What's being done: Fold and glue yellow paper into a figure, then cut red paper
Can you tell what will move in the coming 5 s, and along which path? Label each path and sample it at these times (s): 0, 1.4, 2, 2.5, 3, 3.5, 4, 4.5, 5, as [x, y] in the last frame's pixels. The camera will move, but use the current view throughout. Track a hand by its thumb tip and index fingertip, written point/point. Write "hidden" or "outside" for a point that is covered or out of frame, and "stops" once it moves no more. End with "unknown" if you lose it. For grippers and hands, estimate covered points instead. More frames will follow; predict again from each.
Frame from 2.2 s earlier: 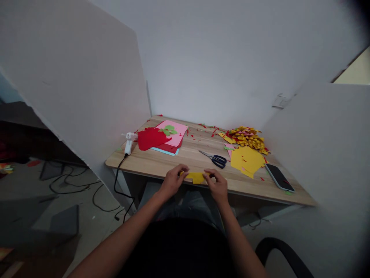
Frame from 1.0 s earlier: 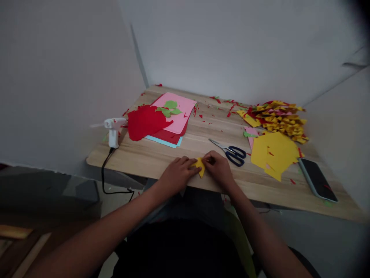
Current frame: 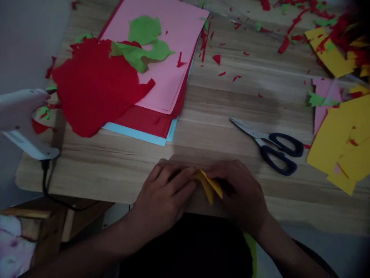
small folded yellow paper: [207, 183] [204, 186] [201, 183] [199, 181] [200, 182] [201, 181] [203, 183] stops
left hand: [190, 188]/[197, 183] [188, 189]/[203, 180] [190, 190]/[202, 184] [186, 185]/[200, 177] [192, 195]/[202, 177] [183, 201]/[203, 187] [183, 202]/[210, 190] [182, 201]/[210, 190] [183, 198]/[211, 188]
right hand: [215, 177]/[209, 181] [224, 198]/[205, 186] [219, 202]/[203, 186] [219, 203]/[203, 186] [220, 204]/[204, 187] [229, 197]/[216, 187] [213, 181]/[201, 172] [226, 191]/[206, 179] [228, 191]/[217, 178]

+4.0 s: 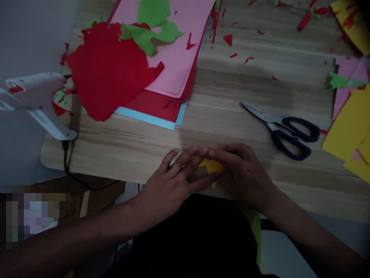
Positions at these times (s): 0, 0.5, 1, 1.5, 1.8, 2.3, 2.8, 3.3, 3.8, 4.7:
left hand: [191, 185]/[218, 173] [189, 184]/[218, 173] [190, 181]/[219, 171] [193, 186]/[215, 173] [193, 185]/[215, 172] [193, 182]/[220, 169] [192, 182]/[220, 169] [192, 181]/[221, 167] [192, 183]/[219, 168] [208, 197]/[208, 170]
right hand: [221, 164]/[209, 154] [234, 173]/[214, 160] [236, 173]/[227, 157] [216, 168]/[207, 145] [216, 169]/[207, 146] [233, 177]/[224, 160] [223, 170]/[213, 150] [235, 179]/[222, 161] [216, 169]/[204, 150] [173, 160]/[160, 153]

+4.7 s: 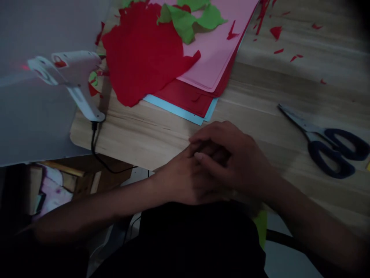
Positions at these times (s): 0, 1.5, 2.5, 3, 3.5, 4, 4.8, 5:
small folded yellow paper: hidden hidden hidden hidden [236, 177] [228, 164] [234, 173] [235, 180]
left hand: [231, 199]/[232, 171] [259, 211]/[242, 206] [252, 206]/[241, 204] [244, 197]/[233, 194] [222, 184]/[231, 179] [214, 176]/[231, 167] [225, 170]/[233, 159] [226, 169]/[229, 166]
right hand: [203, 156]/[190, 146] [232, 180]/[236, 180] [232, 180]/[234, 180] [224, 173]/[219, 159] [257, 161]/[257, 162] [241, 172]/[235, 167] [238, 175]/[242, 176] [239, 174]/[241, 174]

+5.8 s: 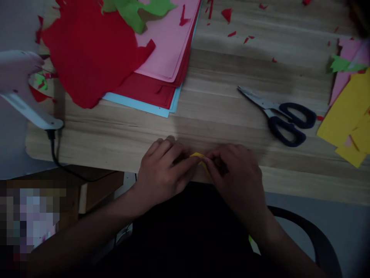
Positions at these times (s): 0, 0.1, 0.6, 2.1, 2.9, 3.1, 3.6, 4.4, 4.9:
small folded yellow paper: [198, 157] [196, 155] [193, 158] [196, 162] [203, 167] [203, 173] [214, 165] [236, 136] [248, 110]
left hand: [192, 164]/[199, 158] [192, 163]/[197, 158] [189, 165]/[200, 158] [189, 163]/[199, 153] [182, 175]/[201, 162] [186, 175]/[199, 165] [205, 166]/[205, 164] [224, 125]/[231, 124] [242, 91]/[238, 98]
right hand: [204, 158]/[209, 162] [205, 159]/[207, 162] [211, 172]/[203, 164] [210, 178]/[198, 167] [227, 190]/[214, 183] [218, 188]/[215, 179] [211, 176]/[212, 165] [235, 131]/[229, 135] [241, 103]/[245, 110]

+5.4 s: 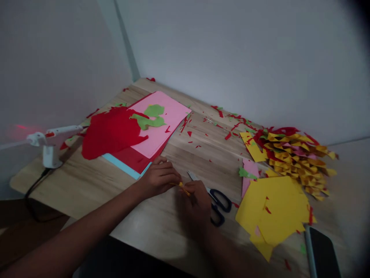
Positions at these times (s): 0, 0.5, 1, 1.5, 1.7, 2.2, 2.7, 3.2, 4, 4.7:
small folded yellow paper: [184, 188] [177, 182] [178, 178] [179, 180] [178, 186] [173, 201] [173, 205] [171, 208] [171, 208] [170, 202]
left hand: [181, 183]/[179, 185] [178, 180]/[175, 180] [178, 180]/[177, 174] [182, 190]/[179, 179] [181, 201]/[181, 187] [174, 211]/[176, 201] [176, 215]/[177, 202] [174, 225]/[170, 214] [173, 227]/[171, 212] [177, 209]/[167, 207]
right hand: [185, 191]/[182, 194] [182, 186]/[178, 186] [182, 182]/[178, 181] [186, 184]/[184, 185] [185, 194]/[185, 196] [177, 211]/[181, 206] [175, 211]/[178, 209] [175, 209]/[177, 216] [180, 208]/[179, 205] [176, 205]/[177, 201]

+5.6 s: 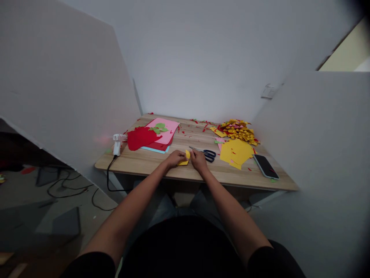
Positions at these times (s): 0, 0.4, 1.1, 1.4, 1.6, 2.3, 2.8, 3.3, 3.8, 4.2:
small folded yellow paper: [186, 158] [186, 162] [185, 155] [186, 157] [186, 158] [186, 152] [188, 152] [186, 150] [190, 156] [187, 155]
left hand: [189, 158]/[186, 160] [189, 161]/[187, 161] [189, 153]/[185, 158] [190, 158]/[186, 160] [190, 159]/[186, 161] [184, 154]/[186, 152] [186, 157]/[187, 147] [183, 151]/[183, 154] [188, 157]/[187, 155] [183, 154]/[183, 155]
right hand: [190, 152]/[191, 158] [188, 154]/[188, 157] [188, 154]/[189, 159] [189, 153]/[189, 156] [187, 153]/[188, 156] [192, 150]/[190, 150] [190, 152]/[190, 151] [189, 155]/[190, 148] [190, 155]/[189, 155] [190, 153]/[189, 155]

